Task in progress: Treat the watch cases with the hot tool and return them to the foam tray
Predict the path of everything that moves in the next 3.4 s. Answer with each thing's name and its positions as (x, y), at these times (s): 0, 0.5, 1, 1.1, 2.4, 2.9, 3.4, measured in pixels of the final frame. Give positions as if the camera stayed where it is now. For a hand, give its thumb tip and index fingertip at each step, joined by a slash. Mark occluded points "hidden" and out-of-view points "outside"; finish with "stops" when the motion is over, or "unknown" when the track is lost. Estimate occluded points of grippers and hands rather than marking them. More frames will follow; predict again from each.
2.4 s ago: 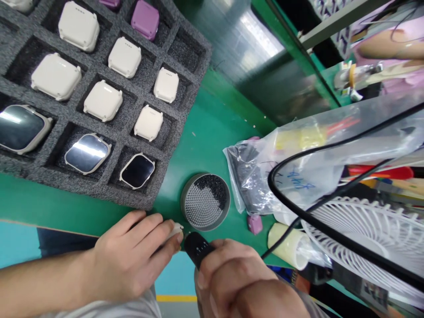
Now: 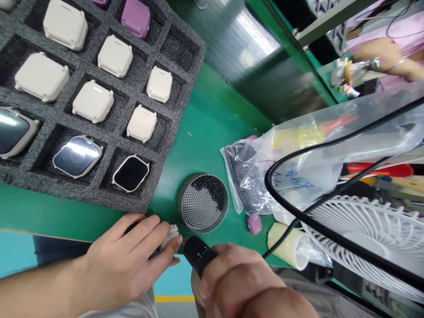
orange and black corded tool: hidden (195, 254) outside outside (207, 253) (200, 250) outside

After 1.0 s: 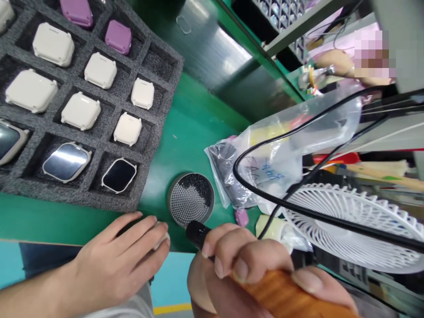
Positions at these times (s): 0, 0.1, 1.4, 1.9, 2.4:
orange and black corded tool: (278, 292) (275, 285) (191, 240) (186, 240) (290, 293)
right hand: outside/(306, 295) (314, 314)/(295, 287) (222, 302)/(216, 275) (212, 267)/(215, 292) outside/(322, 299)

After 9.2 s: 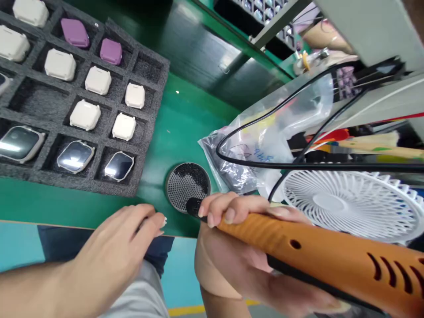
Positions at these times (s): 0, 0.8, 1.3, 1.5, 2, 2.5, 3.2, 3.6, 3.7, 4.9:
orange and black corded tool: (311, 252) (253, 257) (236, 250) (230, 247) (217, 242) (280, 253) (264, 231) (247, 250) (248, 249) (257, 247)
white watch case: (155, 224) (158, 216) (159, 217) (159, 217) (158, 216) (159, 218) (159, 219) stops
left hand: (154, 234)/(164, 221) (157, 228)/(170, 217) (156, 226)/(170, 216) (158, 228)/(169, 217) (158, 225)/(167, 216) (162, 234)/(169, 214) (155, 232)/(168, 222) (165, 235)/(172, 219) (162, 233)/(171, 218) (166, 238)/(171, 220)
right hand: (375, 303)/(279, 215) (261, 308)/(267, 240) unknown

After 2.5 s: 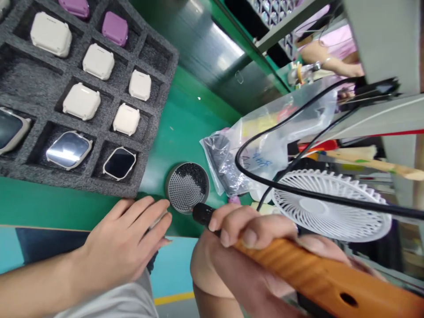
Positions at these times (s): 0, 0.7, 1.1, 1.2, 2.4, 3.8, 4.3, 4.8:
orange and black corded tool: (305, 269) (283, 243) (263, 260) (265, 260) (283, 263) hidden (188, 220) (214, 229)
right hand: (373, 306)/(316, 245) (333, 276)/(283, 223) (291, 280)/(294, 260) unknown

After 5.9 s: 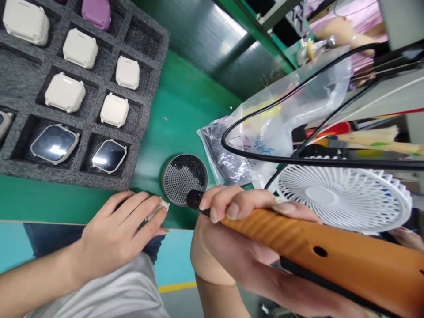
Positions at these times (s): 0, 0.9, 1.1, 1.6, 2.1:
orange and black corded tool: (310, 246) (294, 237) (297, 239) (253, 249) (240, 242)
left hand: (158, 224)/(165, 209) (146, 224)/(165, 211) (150, 223)/(165, 212) (158, 227)/(166, 212) (156, 227)/(166, 213)
right hand: (399, 309)/(295, 214) (356, 288)/(275, 205) (354, 288)/(275, 204) (282, 293)/(277, 251) (260, 241)/(211, 243)

